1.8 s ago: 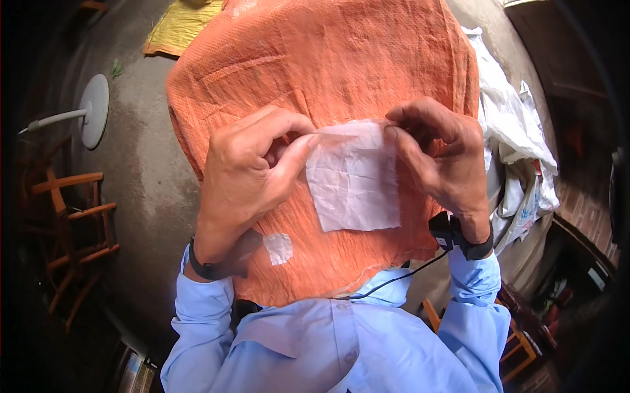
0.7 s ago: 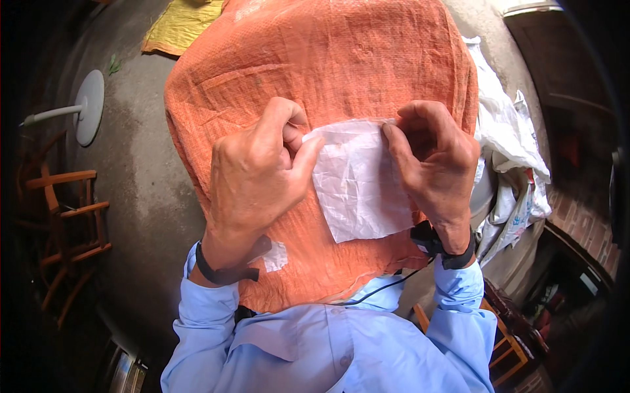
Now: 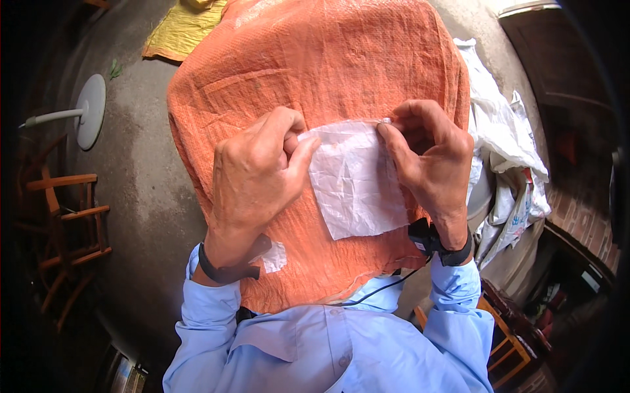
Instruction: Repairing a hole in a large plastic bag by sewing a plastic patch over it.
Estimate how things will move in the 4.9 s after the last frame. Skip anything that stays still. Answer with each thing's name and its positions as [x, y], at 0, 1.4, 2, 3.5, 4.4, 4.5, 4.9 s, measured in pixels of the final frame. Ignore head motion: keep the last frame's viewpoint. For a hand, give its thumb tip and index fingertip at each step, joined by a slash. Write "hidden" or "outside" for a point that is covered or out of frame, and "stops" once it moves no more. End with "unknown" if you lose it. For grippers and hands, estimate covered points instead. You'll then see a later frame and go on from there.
white square plastic patch: [354, 180] [348, 200] [344, 203] [352, 184] [353, 191] [351, 196] [345, 199]
left hand: [309, 142]/[294, 131] [310, 176]/[316, 164] [314, 174]/[314, 159] [307, 146]/[302, 144] [304, 159]/[302, 156] [305, 164]/[300, 163] [302, 162]/[301, 164]
right hand: [385, 128]/[396, 117] [387, 173]/[385, 157] [388, 173]/[389, 160] [383, 132]/[388, 130] [391, 146]/[395, 142] [391, 151]/[396, 147] [389, 161]/[395, 160]

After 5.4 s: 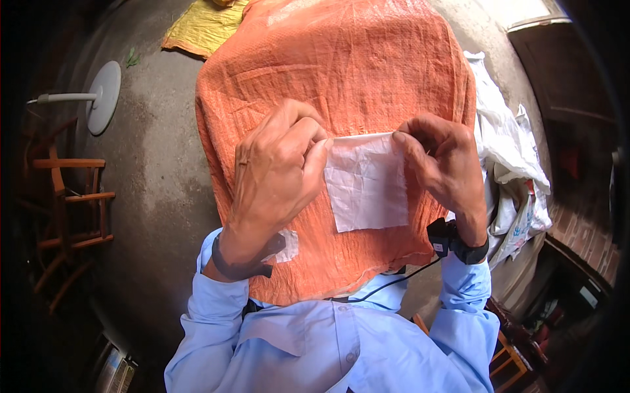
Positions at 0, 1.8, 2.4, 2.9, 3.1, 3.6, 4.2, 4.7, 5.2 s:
white square plastic patch: [366, 183] [372, 180] [373, 174] [365, 178] [364, 173] [362, 171] [367, 173] [367, 169] [355, 168]
left hand: [320, 141]/[314, 143] [358, 120]/[340, 121] [359, 117]/[341, 118] [349, 116]/[329, 117] [340, 117]/[322, 116] [322, 119]/[305, 117] [352, 117]/[341, 109] [351, 122]/[332, 116] [310, 139]/[303, 133]
right hand: [399, 140]/[403, 143] [388, 123]/[395, 123] [396, 117]/[404, 116] [377, 119]/[382, 118] [375, 119]/[385, 120] [374, 118]/[383, 118] [373, 118]/[384, 119] [408, 116]/[420, 122] [417, 161]/[420, 163]

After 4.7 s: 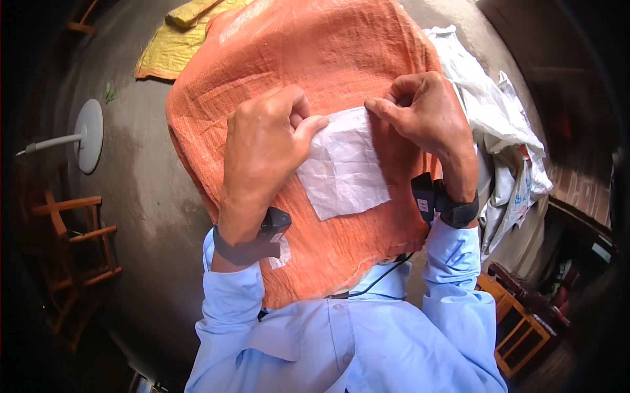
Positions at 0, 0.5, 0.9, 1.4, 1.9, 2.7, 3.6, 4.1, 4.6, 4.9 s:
white square plastic patch: [343, 164] [323, 159] stops
needle with white thread: hidden hidden [398, 207] [398, 207] [393, 205] [399, 223] outside [314, 361] [272, 355] [208, 373]
left hand: [319, 119]/[300, 117] [279, 144]/[271, 140] [154, 151]/[161, 153] [162, 147]/[171, 136] [175, 169]/[176, 154] [187, 159]/[197, 145] [248, 289]/[283, 300] [123, 229]/[129, 224] [117, 192]/[126, 170] [119, 177]/[130, 154]
right hand: [377, 103]/[392, 106] [393, 147]/[397, 148] [467, 214]/[461, 218] [379, 212]/[377, 212] [380, 199]/[382, 197] [394, 218]/[394, 221] [407, 311]/[405, 312] [427, 246]/[420, 239] [434, 219]/[427, 217] [431, 223]/[428, 221]

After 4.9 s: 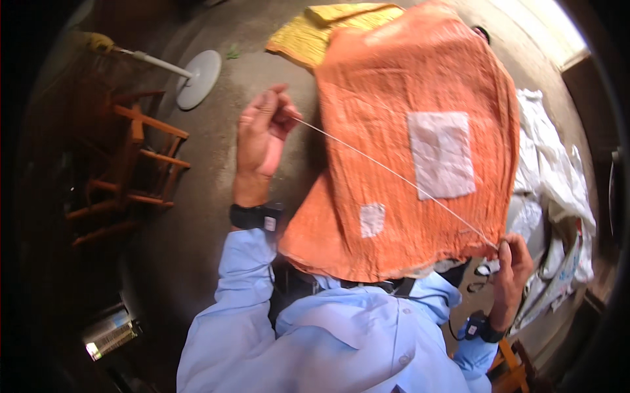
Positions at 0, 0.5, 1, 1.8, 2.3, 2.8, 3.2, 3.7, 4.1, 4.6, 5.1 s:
needle with white thread: [396, 174] [502, 191] [530, 168] [530, 158] [517, 134] [556, 170] [546, 180] [550, 183] [558, 190] [569, 203] [564, 231]
left hand: [266, 96]/[281, 86] [404, 169]/[419, 174] [423, 178]/[434, 183] [447, 193]/[457, 183] [447, 227]/[453, 219] [447, 198]/[453, 191] [448, 202]/[459, 195] [445, 203]/[456, 196] [445, 214]/[457, 207] [447, 220]/[453, 218] [449, 212]/[451, 214]
right hand: [500, 244]/[497, 242] [458, 211]/[464, 176] [457, 204]/[452, 205] [466, 199]/[457, 215] [472, 191]/[469, 188] [458, 220]/[456, 219] [451, 224]/[452, 220] [453, 221]/[460, 223] [455, 220]/[463, 226] [474, 235]/[477, 236] [456, 219]/[458, 201]

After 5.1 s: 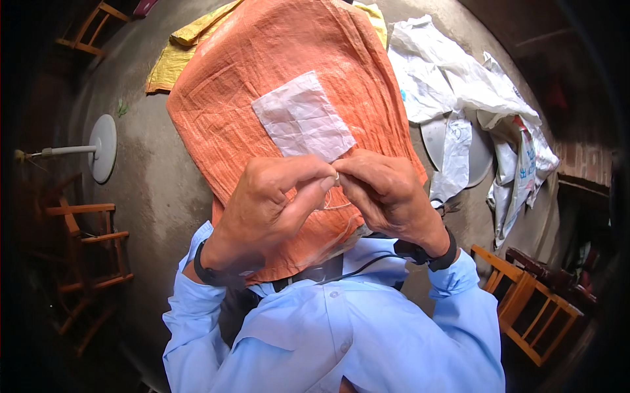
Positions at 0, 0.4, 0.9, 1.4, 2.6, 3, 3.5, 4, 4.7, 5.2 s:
large orange woven plastic bag: [293, 126] [293, 126] [293, 126] [293, 126] [293, 126] [293, 126] [293, 126] [293, 126] [303, 126] [307, 95]
needle with white thread: [335, 196] [341, 190] [301, 197] [271, 185] [413, 178] [394, 171] [418, 191] [379, 199] [354, 236] [424, 151]
left hand: [325, 182]/[330, 182] [319, 192]/[327, 194] [261, 159]/[279, 161] [220, 156]/[241, 153] [230, 179]/[241, 172] [253, 172]/[263, 171] [317, 230]/[324, 212] [244, 162]/[241, 134] [215, 110]/[212, 96] [215, 96]/[193, 71]
right hand: [343, 183]/[333, 165] [372, 172]/[361, 165] [321, 186]/[318, 180] [307, 206]/[303, 200] [525, 169]/[522, 164] [515, 160]/[512, 153] [541, 171]/[537, 163] [395, 78]/[395, 70] [414, 133]/[412, 135] [439, 146]/[439, 141]

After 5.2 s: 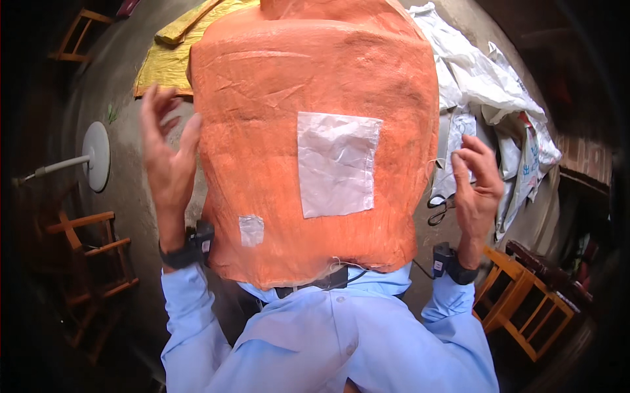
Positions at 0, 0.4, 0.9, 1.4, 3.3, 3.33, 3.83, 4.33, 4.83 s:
white square plastic patch: [338, 163] [337, 170] [335, 182] [347, 221] [337, 166] stops
left hand: [200, 113]/[173, 84] [314, 134]/[316, 102] [311, 152]/[307, 138] [313, 239]/[309, 231] [295, 119]/[283, 125] [295, 118]/[283, 124] [295, 116]/[281, 123] stops
right hand: [450, 158]/[450, 152] [374, 127]/[378, 119] [381, 145]/[385, 137] [396, 224]/[400, 210] [373, 119]/[379, 110] [373, 119]/[379, 109] [373, 114]/[379, 106] stops

